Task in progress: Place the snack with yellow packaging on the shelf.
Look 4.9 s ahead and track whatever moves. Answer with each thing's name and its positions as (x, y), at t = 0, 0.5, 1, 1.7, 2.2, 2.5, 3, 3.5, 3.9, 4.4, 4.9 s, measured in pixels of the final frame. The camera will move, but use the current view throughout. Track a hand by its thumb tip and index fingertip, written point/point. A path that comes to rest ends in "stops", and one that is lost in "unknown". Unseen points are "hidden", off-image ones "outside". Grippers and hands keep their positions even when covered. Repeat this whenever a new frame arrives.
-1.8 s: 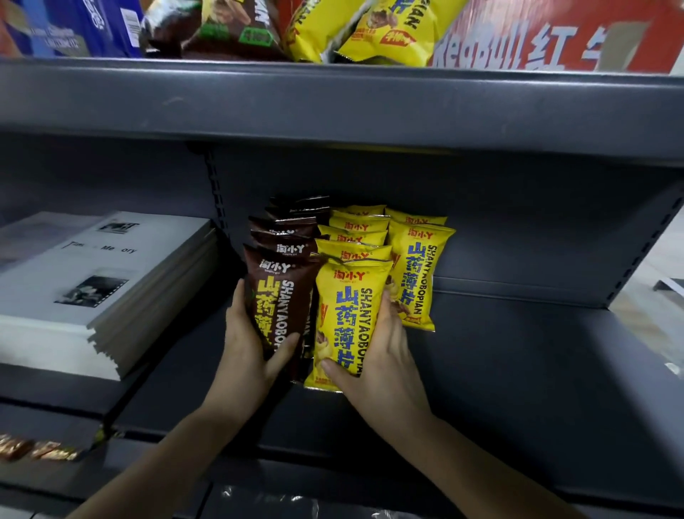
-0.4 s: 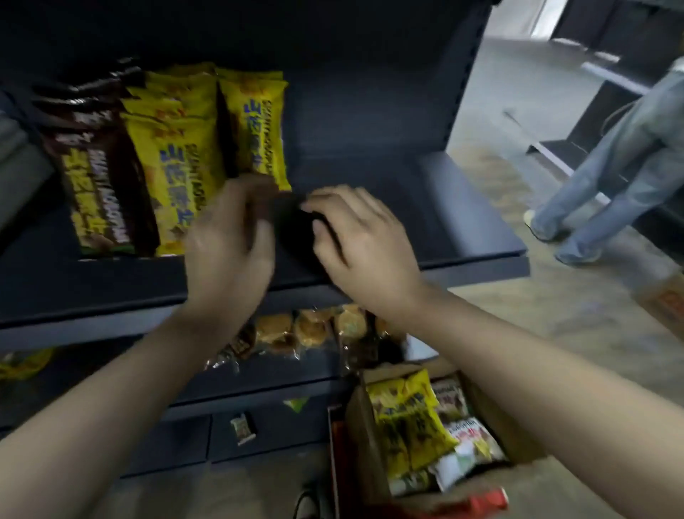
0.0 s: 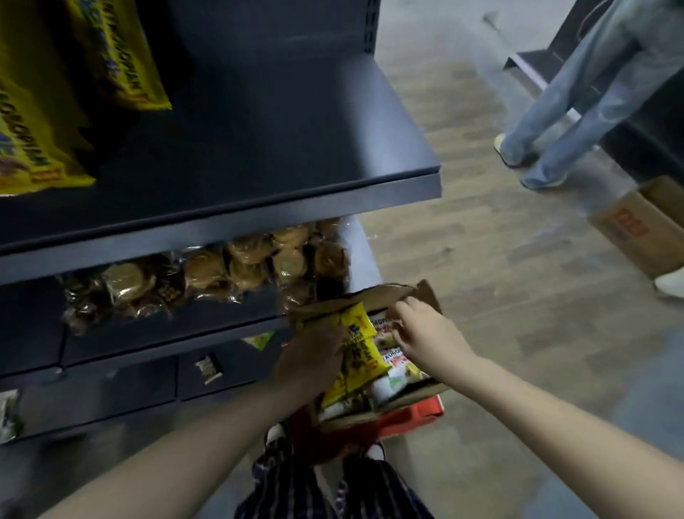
yellow snack bag: (333, 369) (347, 371) (351, 361) (352, 353) (353, 369) (389, 339) (424, 271) (139, 90) (104, 25) (108, 31) (116, 38)
yellow snack bag: (359, 348) (361, 334) (374, 347) (391, 341) (401, 350) (429, 338) (474, 253) (258, 106) (180, 71) (176, 73) (217, 83)
left hand: (335, 341)/(347, 331) (336, 365)/(328, 326) (346, 375)/(330, 336) (368, 355)/(327, 327) (359, 352)/(346, 349) (402, 321)/(398, 301) (460, 251)/(389, 174) (150, 43)/outside (126, 9)/outside (139, 33)/outside (143, 72)/outside
right hand: (393, 326)/(394, 317) (359, 357)/(378, 351) (383, 357)/(392, 354) (370, 354)/(392, 319) (389, 339)/(398, 326) (417, 321)/(404, 317) (454, 266)/(455, 187) (226, 49)/(247, 52) (140, 12)/(175, 24) (154, 30)/(171, 32) (198, 44)/(216, 40)

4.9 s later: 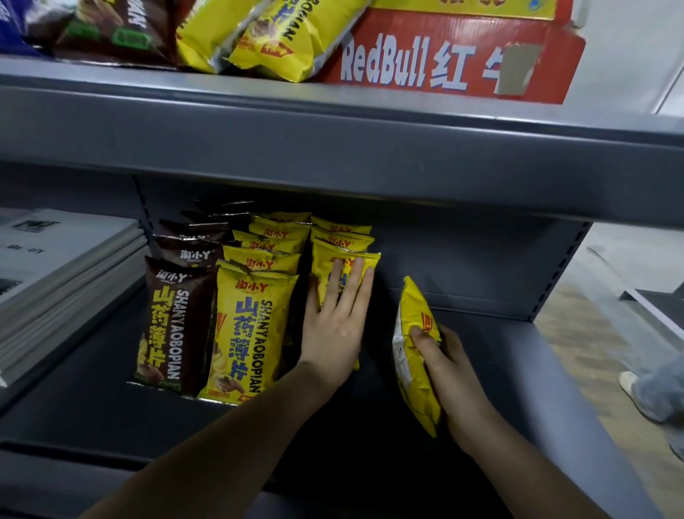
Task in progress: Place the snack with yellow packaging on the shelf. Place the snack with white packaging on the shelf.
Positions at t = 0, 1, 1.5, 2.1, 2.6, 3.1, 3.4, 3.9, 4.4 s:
yellow snack bag: (344, 294) (337, 260) stops
yellow snack bag: (417, 355) (344, 318) (332, 310) (328, 324) (330, 324) (329, 319) (331, 307) (319, 305) (319, 305)
left hand: (348, 315)/(361, 267) (271, 331)/(253, 276) (267, 331)/(249, 278) (272, 322)/(265, 271) (264, 344)/(248, 286) (268, 346)/(281, 302) (294, 354)/(298, 319) outside outside
right hand: (413, 324)/(422, 316) (315, 310)/(378, 267) (293, 310)/(344, 278) (299, 316)/(315, 269) (308, 284)/(333, 262) (290, 334)/(307, 290) (309, 344)/(321, 312) outside outside

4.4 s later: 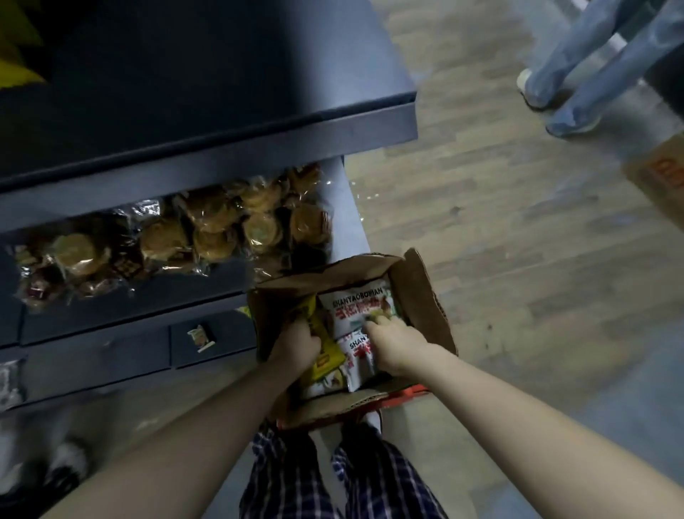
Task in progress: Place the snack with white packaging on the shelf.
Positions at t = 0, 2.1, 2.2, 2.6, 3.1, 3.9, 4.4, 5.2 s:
yellow snack bag: (321, 345) hidden hidden hidden outside outside outside outside
white snack bag: (363, 355) hidden (126, 149) hidden outside outside outside outside
left hand: (313, 335)/(315, 332) outside outside unknown

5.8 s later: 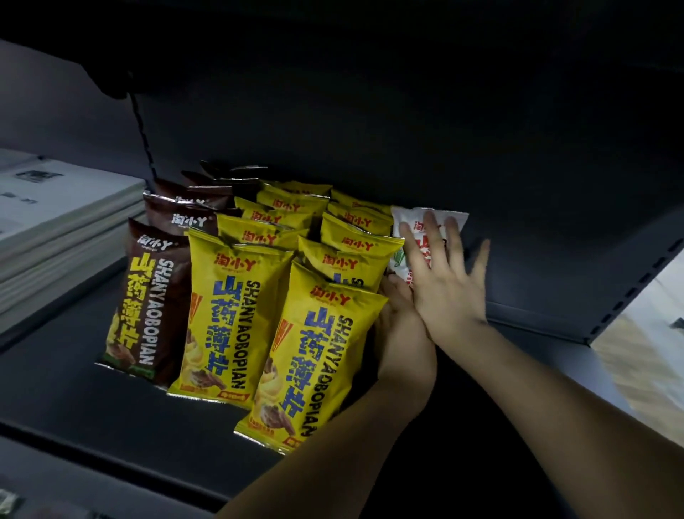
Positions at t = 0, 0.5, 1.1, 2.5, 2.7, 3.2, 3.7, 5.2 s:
yellow snack bag: (312, 358) (312, 358) (326, 333) (315, 355) stops
white snack bag: (425, 248) (432, 216) stops
left hand: (415, 311)/(392, 286) (387, 384)/(408, 334) (351, 377)/(310, 298) (274, 397)/(252, 315) outside outside outside outside
right hand: (393, 275)/(411, 231) (428, 286)/(412, 287) (332, 321)/(357, 286) (302, 424)/(322, 343) outside outside outside outside

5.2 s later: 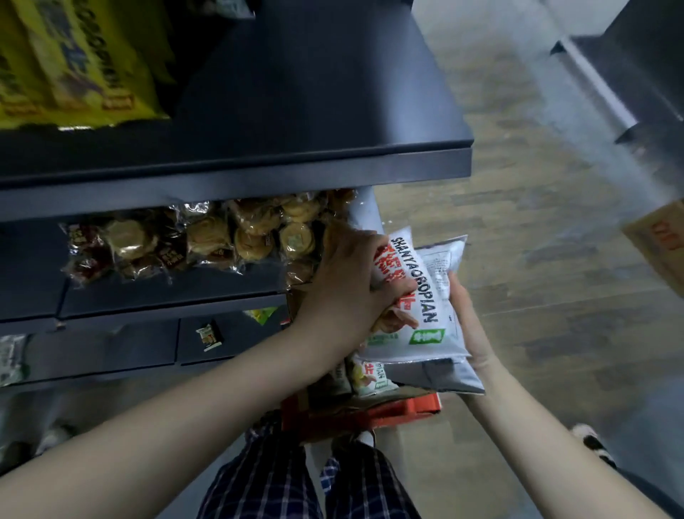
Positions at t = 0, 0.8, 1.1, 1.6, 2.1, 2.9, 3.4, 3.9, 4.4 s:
white snack bag: (447, 310) (292, 66) outside outside outside outside stops
white snack bag: (408, 300) outside outside outside outside outside outside outside outside
left hand: (414, 283)/(388, 234) outside outside outside outside outside (237, 42)/outside (199, 9)/outside (131, 35)/outside
right hand: (442, 269)/(396, 279) outside outside outside outside outside outside outside (175, 18)/outside

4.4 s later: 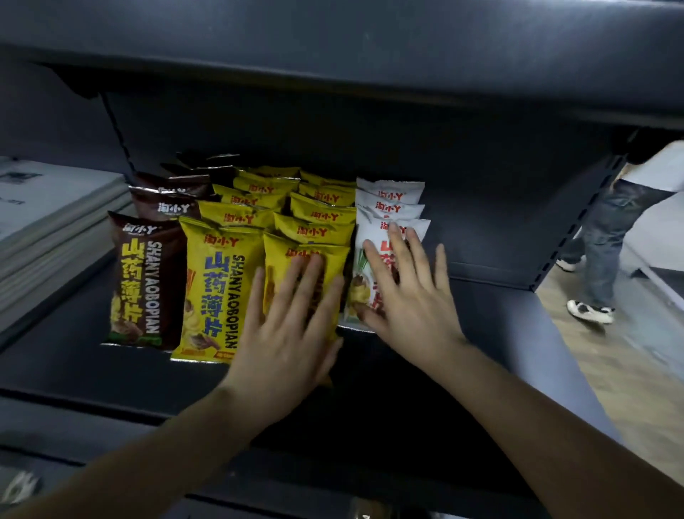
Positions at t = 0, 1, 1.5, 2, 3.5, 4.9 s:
left hand: (335, 329)/(332, 272) (237, 290)/(200, 237) (241, 296)/(215, 240) (291, 335)/(308, 276) unknown
right hand: (360, 303)/(375, 245) (305, 317)/(329, 251) (266, 331)/(273, 276) (321, 363)/(328, 326) unknown

